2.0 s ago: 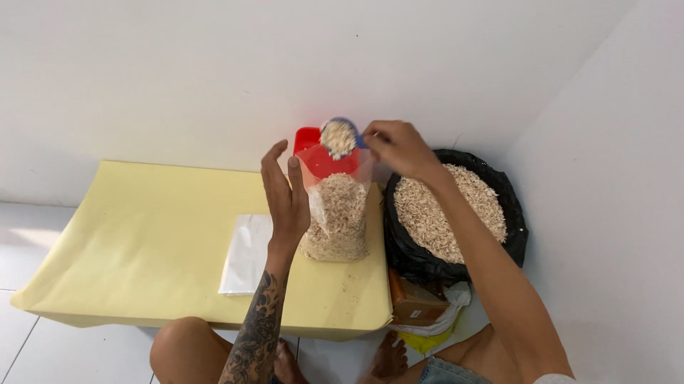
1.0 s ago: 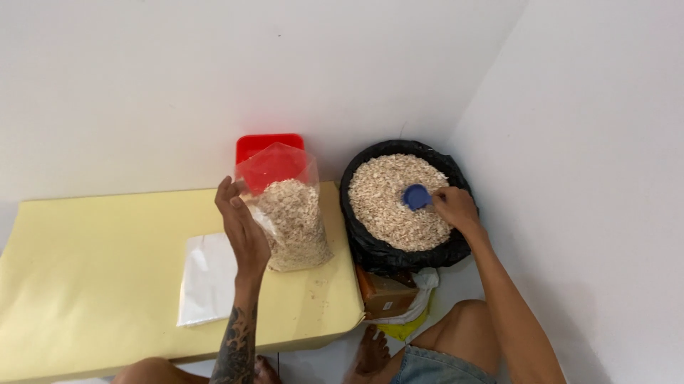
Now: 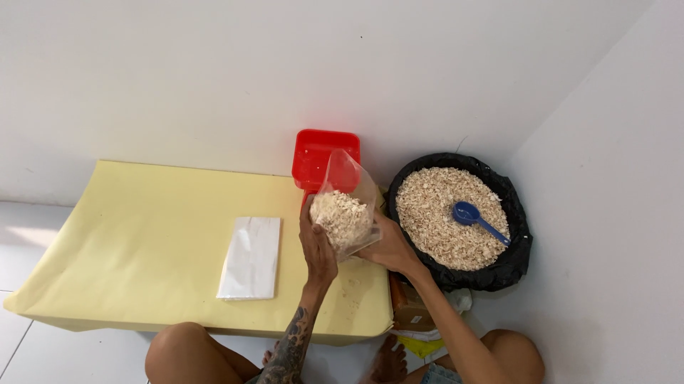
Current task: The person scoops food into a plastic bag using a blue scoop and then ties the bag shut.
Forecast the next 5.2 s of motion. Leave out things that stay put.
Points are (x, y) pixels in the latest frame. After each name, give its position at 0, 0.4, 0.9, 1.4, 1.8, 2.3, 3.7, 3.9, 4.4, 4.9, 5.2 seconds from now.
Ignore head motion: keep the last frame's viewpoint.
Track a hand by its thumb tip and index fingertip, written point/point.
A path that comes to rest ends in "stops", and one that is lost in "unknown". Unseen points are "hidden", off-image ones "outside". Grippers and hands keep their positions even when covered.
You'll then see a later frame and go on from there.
clear plastic bag of oats: (343, 213) (335, 213) (332, 212) (345, 221) (343, 221) (349, 212) (355, 219) (352, 216) (352, 224) (348, 220) (338, 209)
left hand: (316, 226)/(313, 195) (308, 225)/(308, 201) (315, 242)/(305, 217) (306, 232)/(316, 207) (303, 227)/(319, 203) (299, 211)/(320, 187) (317, 212)/(331, 201) (309, 207)/(327, 192) (309, 211)/(332, 200) (344, 261)/(329, 211) (344, 259)/(323, 202)
right hand: (347, 248)/(356, 201) (334, 255)/(347, 206) (334, 259)/(351, 209) (380, 222)/(370, 208) (376, 228)/(358, 211) (386, 191)/(377, 188) (387, 205)/(375, 202) (394, 196)/(373, 182) (359, 253)/(372, 217) (359, 258)/(367, 216) (353, 252)/(360, 200)

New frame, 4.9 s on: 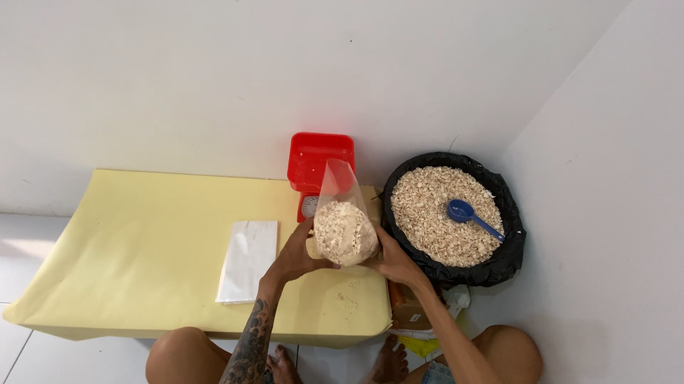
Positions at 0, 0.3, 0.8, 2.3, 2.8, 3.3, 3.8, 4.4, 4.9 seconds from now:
clear plastic bag of oats: (344, 225) (334, 214) (332, 218) (339, 224) (340, 222) (340, 225) (337, 229) (335, 231) (343, 228)
left hand: (341, 267)/(325, 217) (341, 265)/(319, 208) (338, 261)/(313, 202) (302, 203)/(303, 193) (319, 206)/(316, 194) (325, 216)/(313, 205) (333, 174)/(306, 200) (342, 166)/(303, 195) (326, 166)/(288, 195)
right hand: (357, 263)/(363, 220) (350, 257)/(356, 204) (339, 254)/(344, 207) (382, 205)/(378, 193) (379, 197)/(377, 194) (376, 196)/(382, 194) (362, 230)/(365, 204) (367, 220)/(377, 215) (381, 210)/(385, 208)

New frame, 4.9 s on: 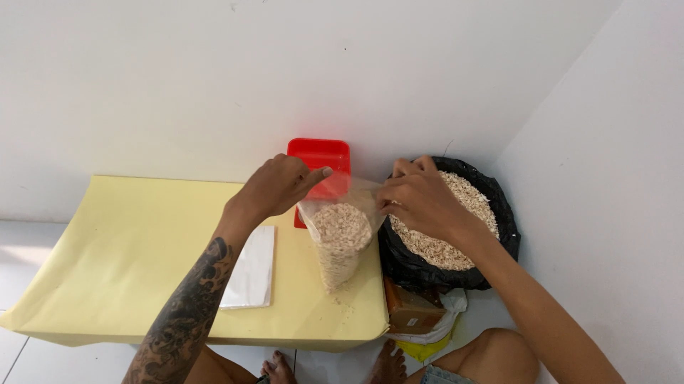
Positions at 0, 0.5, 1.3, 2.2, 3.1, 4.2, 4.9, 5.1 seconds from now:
blue plastic scoop: (466, 211) (466, 211) (466, 211) (466, 211) (466, 211) hidden (452, 206) (435, 197)
clear plastic bag of oats: (342, 229) (343, 230) (343, 228) (341, 230) (329, 227) (326, 220) stops
left hand: (325, 167)/(287, 197) (330, 175)/(306, 194) (326, 186)/(338, 179) (330, 185)/(285, 213) (315, 170)/(283, 203) (319, 157)/(309, 156) (412, 215)/(387, 194) (416, 216)/(387, 191)
right hand: (380, 211)/(384, 209) (376, 225)/(376, 207) (375, 226)/(373, 207) (377, 204)/(383, 208) (373, 191)/(376, 199) (405, 177)/(399, 149) (460, 212)/(461, 215) (441, 208)/(439, 208)

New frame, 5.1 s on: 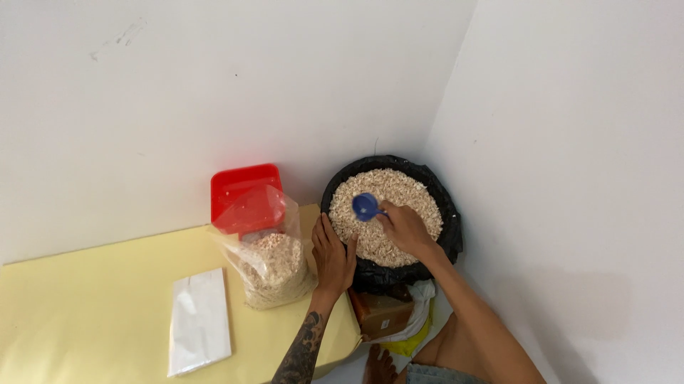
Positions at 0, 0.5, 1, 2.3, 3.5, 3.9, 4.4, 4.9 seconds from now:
blue plastic scoop: (370, 208) (376, 215) (404, 213) (377, 212) (409, 192) (390, 218) stops
right hand: (379, 218)/(379, 216) (388, 225)/(384, 220) (411, 227)/(412, 215) (386, 221)/(382, 222) (416, 208)/(421, 198) (399, 223)/(397, 231) (400, 215)/(395, 217) (405, 214)/(400, 218)

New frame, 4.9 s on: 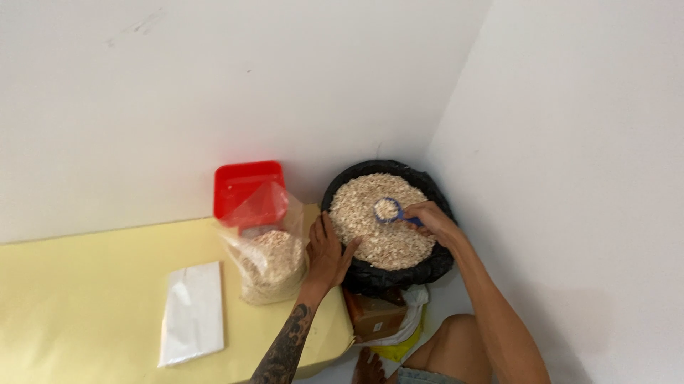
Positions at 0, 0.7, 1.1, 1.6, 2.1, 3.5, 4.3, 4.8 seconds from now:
blue plastic scoop: (391, 212) (385, 213) (346, 190) (261, 204) (324, 166) (371, 232) (417, 202) (392, 221)
left hand: (362, 240)/(325, 213) (298, 290)/(300, 284) (268, 261)/(254, 229) (232, 206)/(212, 243) (240, 208)/(235, 197) (344, 244)/(338, 231) (347, 242)/(335, 232) (348, 240)/(334, 229)
right hand: (406, 215)/(400, 218) (401, 216)/(392, 218) (366, 193)/(358, 194) (289, 202)/(288, 202) (340, 180)/(339, 189) (387, 239)/(383, 239) (427, 214)/(428, 212) (400, 228)/(400, 236)

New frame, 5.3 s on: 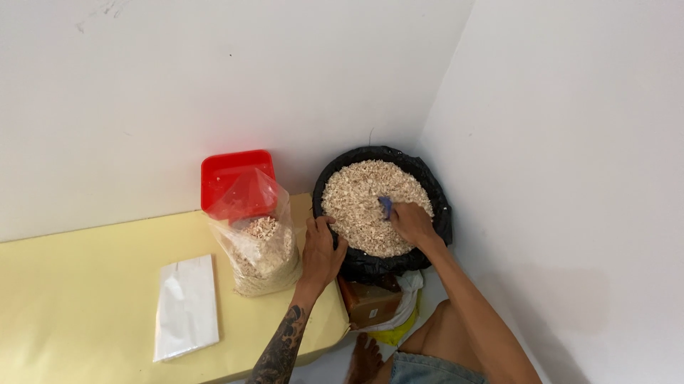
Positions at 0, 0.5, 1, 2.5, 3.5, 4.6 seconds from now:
blue plastic scoop: (386, 206) (386, 210) (388, 209) (312, 156) (382, 206) (384, 204)
left hand: (341, 238)/(333, 221) (341, 239)/(332, 223) (339, 240)/(332, 224) (215, 212)/(218, 199) (354, 224)/(329, 202) (353, 223)/(330, 203)
right hand: (395, 212)/(395, 218) (395, 210)/(399, 217) (403, 211)/(399, 218) (329, 172)/(326, 172) (391, 208)/(385, 212) (397, 206)/(389, 210)

